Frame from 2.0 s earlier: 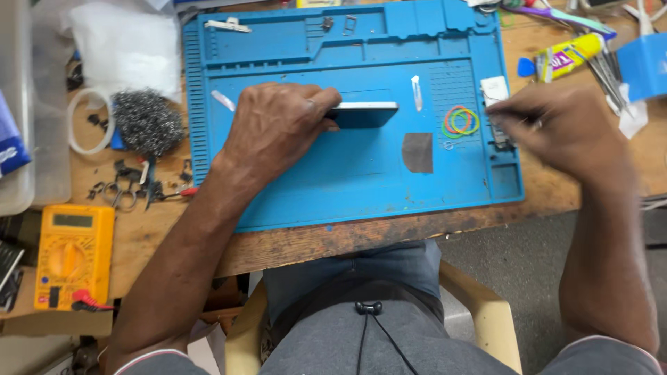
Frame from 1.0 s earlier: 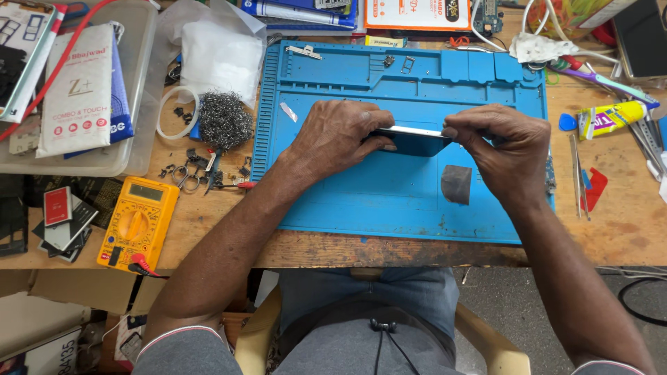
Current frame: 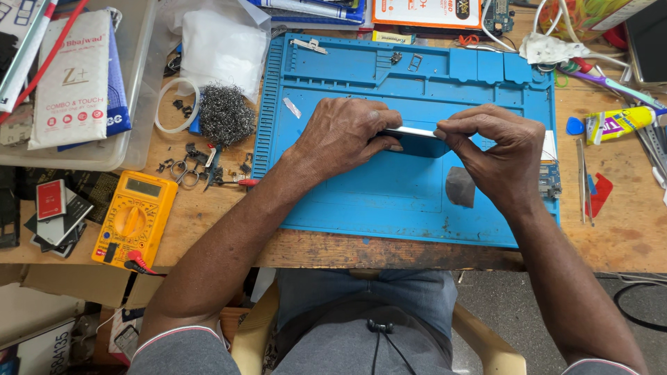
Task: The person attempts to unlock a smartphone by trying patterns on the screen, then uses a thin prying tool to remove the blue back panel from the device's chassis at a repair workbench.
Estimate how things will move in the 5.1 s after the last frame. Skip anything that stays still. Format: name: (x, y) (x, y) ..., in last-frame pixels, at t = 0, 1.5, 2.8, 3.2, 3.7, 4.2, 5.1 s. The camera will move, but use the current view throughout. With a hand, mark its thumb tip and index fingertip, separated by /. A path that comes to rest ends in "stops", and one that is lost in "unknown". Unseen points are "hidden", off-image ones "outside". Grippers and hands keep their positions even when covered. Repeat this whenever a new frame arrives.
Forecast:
smartphone with blue back: (406, 141) (384, 97) (381, 99) (374, 91) (361, 89) (372, 95) (384, 104)
SIM card tray: hidden hidden (425, 145) (473, 102) (463, 95) stops
small metal SIM ejector pin: (436, 131) hidden hidden (463, 164) (463, 164) hidden hidden
left hand: (398, 146)/(390, 133) (395, 106)/(383, 84) (391, 104)/(379, 82) (387, 102)/(372, 75) (366, 78)/(372, 82) (389, 99)/(378, 83) (409, 116)/(383, 81)
right hand: (441, 130)/(443, 127) (424, 138)/(423, 127) (431, 145)/(426, 134) (479, 101)/(478, 92) (458, 101)/(450, 99) (389, 163)/(386, 134) (395, 162)/(386, 139)

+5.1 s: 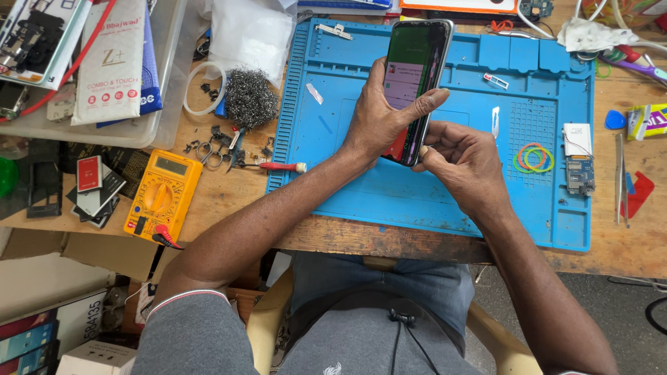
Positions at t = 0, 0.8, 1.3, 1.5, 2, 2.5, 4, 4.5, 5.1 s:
smartphone with blue back: (413, 92) (415, 93) (416, 93) (417, 93) (416, 96) (418, 96) (423, 104) (422, 98) (414, 120)
left hand: (438, 103)/(413, 69) (440, 98)/(415, 72) (439, 102)/(412, 72) (440, 101)/(411, 69) (439, 103)/(411, 73) (442, 101)/(410, 74) (435, 106)/(422, 77) (445, 139)/(423, 62) (412, 162)/(424, 97)
right hand: (421, 150)/(413, 128) (431, 155)/(428, 106) (428, 153)/(425, 107) (427, 153)/(423, 108) (426, 151)/(424, 109) (428, 140)/(426, 104) (489, 79)/(483, 70) (486, 87)/(478, 67) (464, 122)/(459, 92)

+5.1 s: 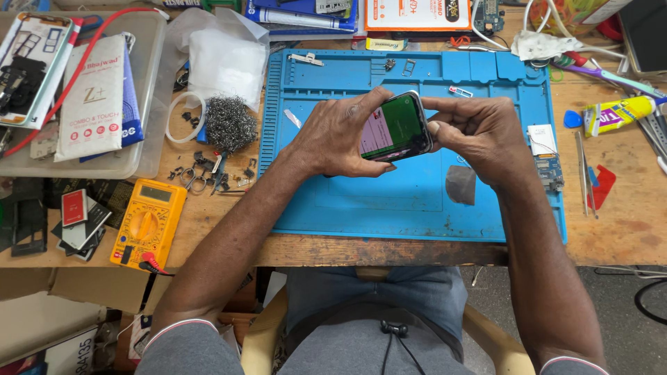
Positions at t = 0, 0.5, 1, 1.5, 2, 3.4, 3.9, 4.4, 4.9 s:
smartphone with blue back: (384, 129) (382, 152) (389, 158) (395, 152) (393, 154) stops
left hand: (386, 169)/(392, 108) (384, 187)/(398, 133) (386, 183)/(406, 126) (395, 104)/(367, 124) (393, 101)/(365, 123) (378, 88)/(365, 114) (376, 88)/(367, 116) (373, 86)/(368, 112) (369, 86)/(370, 113)
right hand: (429, 128)/(422, 101) (433, 134)/(425, 118) (450, 150)/(442, 134) (456, 164)/(451, 151) (449, 175)/(443, 159) (444, 169)/(421, 148) (446, 168)/(418, 143) (416, 148)/(398, 130) (399, 130)/(389, 123)

